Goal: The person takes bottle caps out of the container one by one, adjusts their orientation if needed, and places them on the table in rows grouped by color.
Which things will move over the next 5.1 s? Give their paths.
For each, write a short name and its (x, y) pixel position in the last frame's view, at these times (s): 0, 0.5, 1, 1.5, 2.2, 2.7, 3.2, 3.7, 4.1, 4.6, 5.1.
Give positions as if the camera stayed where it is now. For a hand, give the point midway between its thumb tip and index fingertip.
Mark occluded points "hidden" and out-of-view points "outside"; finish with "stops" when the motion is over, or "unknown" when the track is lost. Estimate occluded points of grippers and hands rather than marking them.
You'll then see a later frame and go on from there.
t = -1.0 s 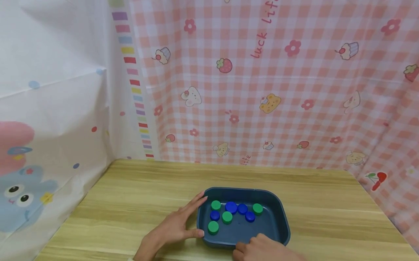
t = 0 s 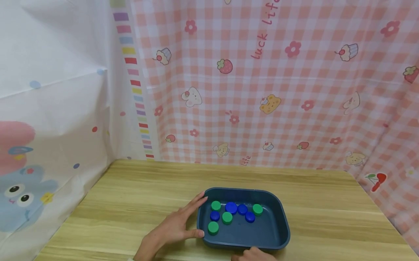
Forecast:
right hand: outside outside outside outside (229, 231) (229, 221) (228, 216) (228, 214) (226, 212) (226, 214) (225, 217)

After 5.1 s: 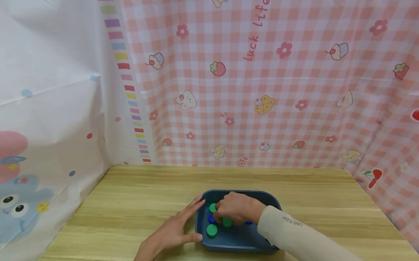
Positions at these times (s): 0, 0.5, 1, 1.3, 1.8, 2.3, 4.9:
green bottle cap: (227, 222) (228, 222) (225, 221) (227, 225) (228, 238) (229, 252) hidden
right hand: (224, 219) (225, 220) (223, 219) (223, 220) (226, 234) (225, 248) unknown

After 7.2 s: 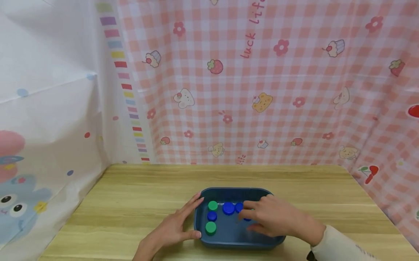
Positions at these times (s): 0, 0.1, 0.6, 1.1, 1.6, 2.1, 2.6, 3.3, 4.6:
green bottle cap: (254, 208) (254, 208) (254, 208) (254, 208) (255, 209) (255, 209) (256, 210) (257, 209) (257, 250)
right hand: (239, 223) (241, 220) (247, 211) (249, 211) (251, 208) (249, 204) (249, 205) (253, 206) (250, 248)

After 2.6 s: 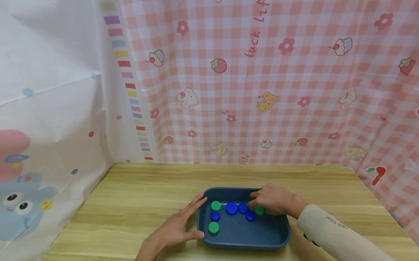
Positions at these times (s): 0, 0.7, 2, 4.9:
green bottle cap: (259, 210) (261, 210) (261, 252) hidden
right hand: (253, 205) (256, 207) (253, 249) unknown

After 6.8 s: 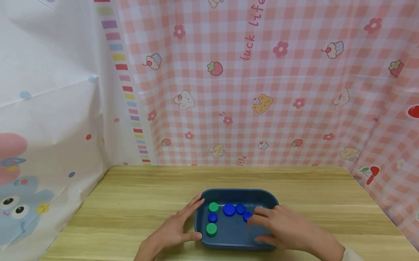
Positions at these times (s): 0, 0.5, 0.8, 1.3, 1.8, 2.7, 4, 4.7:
blue bottle cap: (247, 217) (247, 217) (247, 217) (247, 217) (248, 217) (251, 217) (254, 221) (255, 245)
right hand: (248, 231) (249, 217) (248, 214) (246, 216) (244, 217) (247, 217) (249, 221) (249, 245)

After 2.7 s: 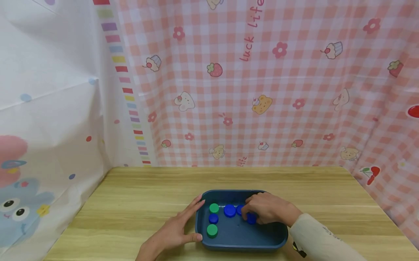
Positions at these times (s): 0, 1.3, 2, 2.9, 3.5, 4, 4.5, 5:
blue bottle cap: (251, 218) (254, 222) (255, 246) hidden hidden hidden outside outside
right hand: (248, 217) (250, 222) (249, 246) outside unknown

